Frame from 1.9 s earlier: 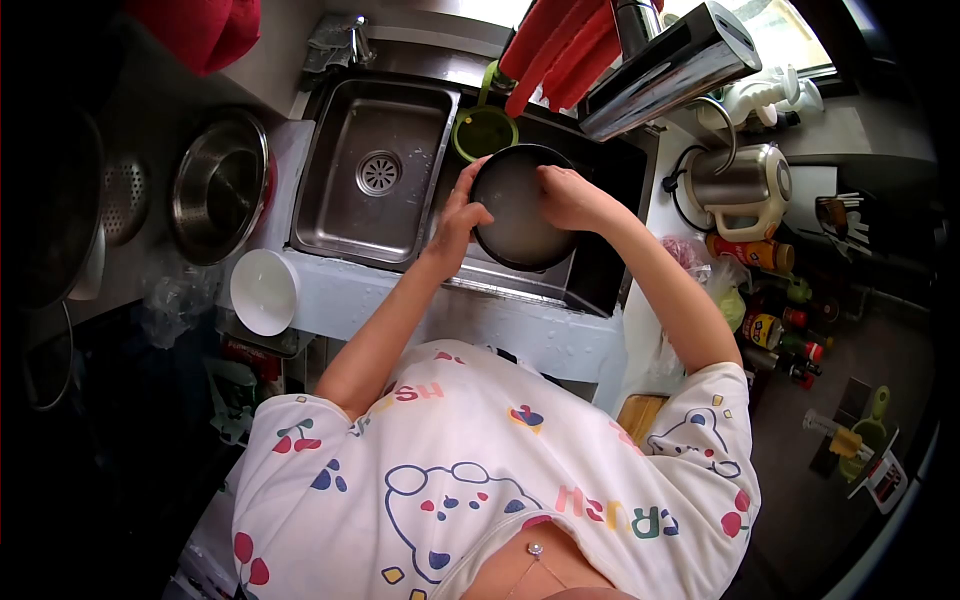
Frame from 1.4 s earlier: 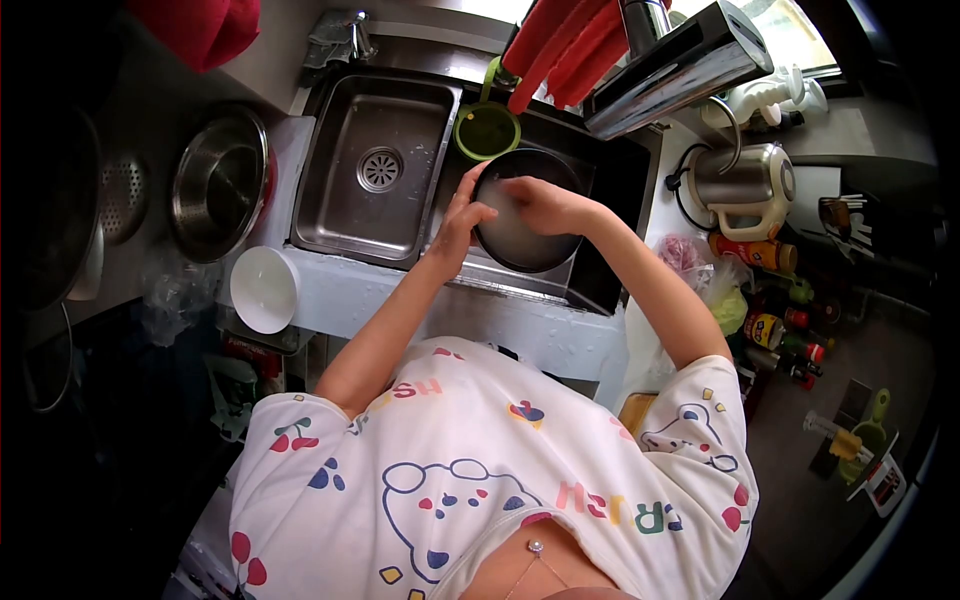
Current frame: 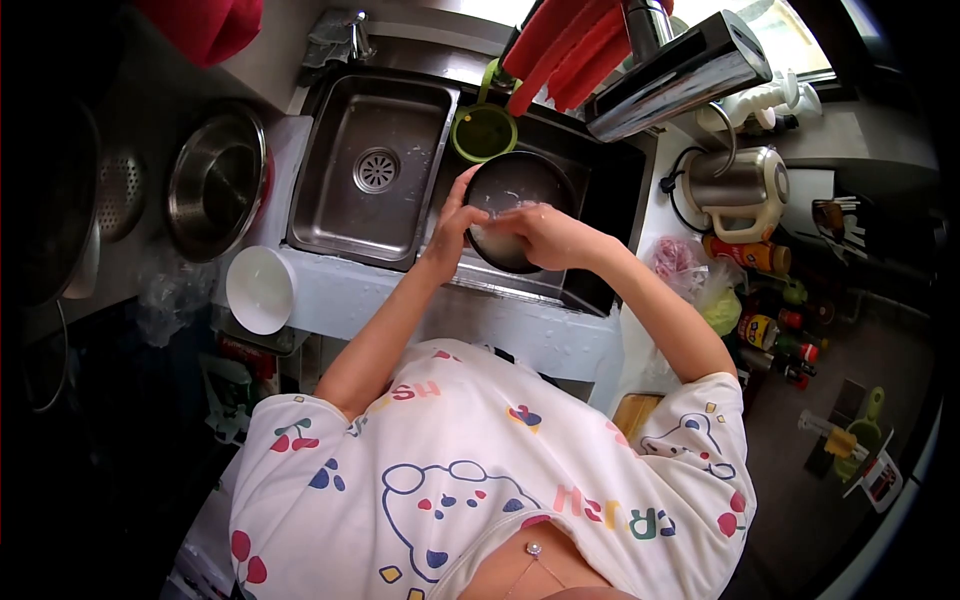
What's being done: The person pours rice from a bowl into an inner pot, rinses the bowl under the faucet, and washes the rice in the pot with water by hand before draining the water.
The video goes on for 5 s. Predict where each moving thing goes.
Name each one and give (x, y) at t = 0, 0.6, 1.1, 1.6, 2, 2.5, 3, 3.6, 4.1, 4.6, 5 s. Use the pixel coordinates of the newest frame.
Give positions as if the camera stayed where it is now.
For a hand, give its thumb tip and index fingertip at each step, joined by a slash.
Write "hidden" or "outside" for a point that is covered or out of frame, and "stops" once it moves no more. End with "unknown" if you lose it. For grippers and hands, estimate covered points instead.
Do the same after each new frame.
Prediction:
copper-colored inner pot with dark lining: (521, 211) (525, 208) (520, 209) (519, 204) (528, 213) (528, 203) (509, 200) (521, 235) (522, 265) (515, 262) (513, 265)
left hand: (480, 213)/(481, 168) (484, 215)/(485, 168) (481, 213)/(481, 169) (478, 212)/(478, 163) (486, 223)/(485, 171) (482, 209)/(488, 159) (462, 201)/(475, 153) (475, 229)/(477, 193) (468, 232)/(499, 201) (447, 217)/(488, 199) (444, 210)/(491, 201)
right hand: (525, 242)/(491, 234) (530, 201)/(527, 192) (519, 220)/(486, 201) (550, 210)/(536, 183) (516, 218)/(502, 198) (546, 222)/(517, 194) (544, 189)/(542, 181) (591, 226)/(553, 213) (589, 257)/(561, 229) (587, 255)/(556, 236) (588, 258)/(552, 242)

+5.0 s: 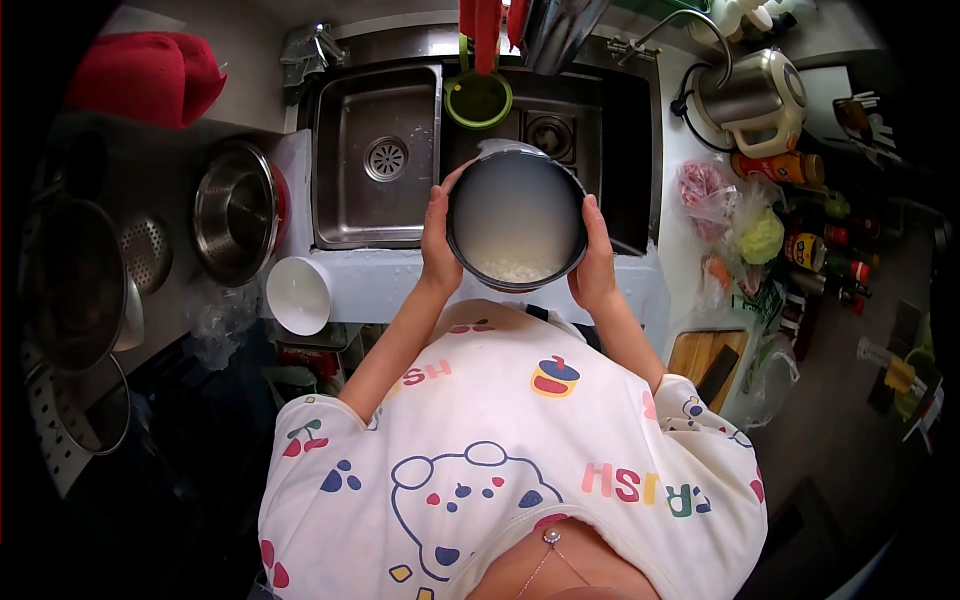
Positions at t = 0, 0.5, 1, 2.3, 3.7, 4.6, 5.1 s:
copper-colored inner pot with dark lining: (516, 220) (516, 223) (516, 228) (518, 236) (515, 239) stops
left hand: (432, 183)/(480, 162) (415, 182)/(481, 164) (409, 181)/(480, 168) (409, 172)/(485, 175) (412, 175)/(477, 180) (411, 171)/(476, 186) (412, 169)/(478, 189)
right hand: (593, 197)/(554, 189) (605, 199)/(549, 191) (612, 211)/(550, 203) (614, 217)/(551, 215) (611, 209)/(554, 223) (610, 207)/(554, 225) (608, 207)/(553, 232)

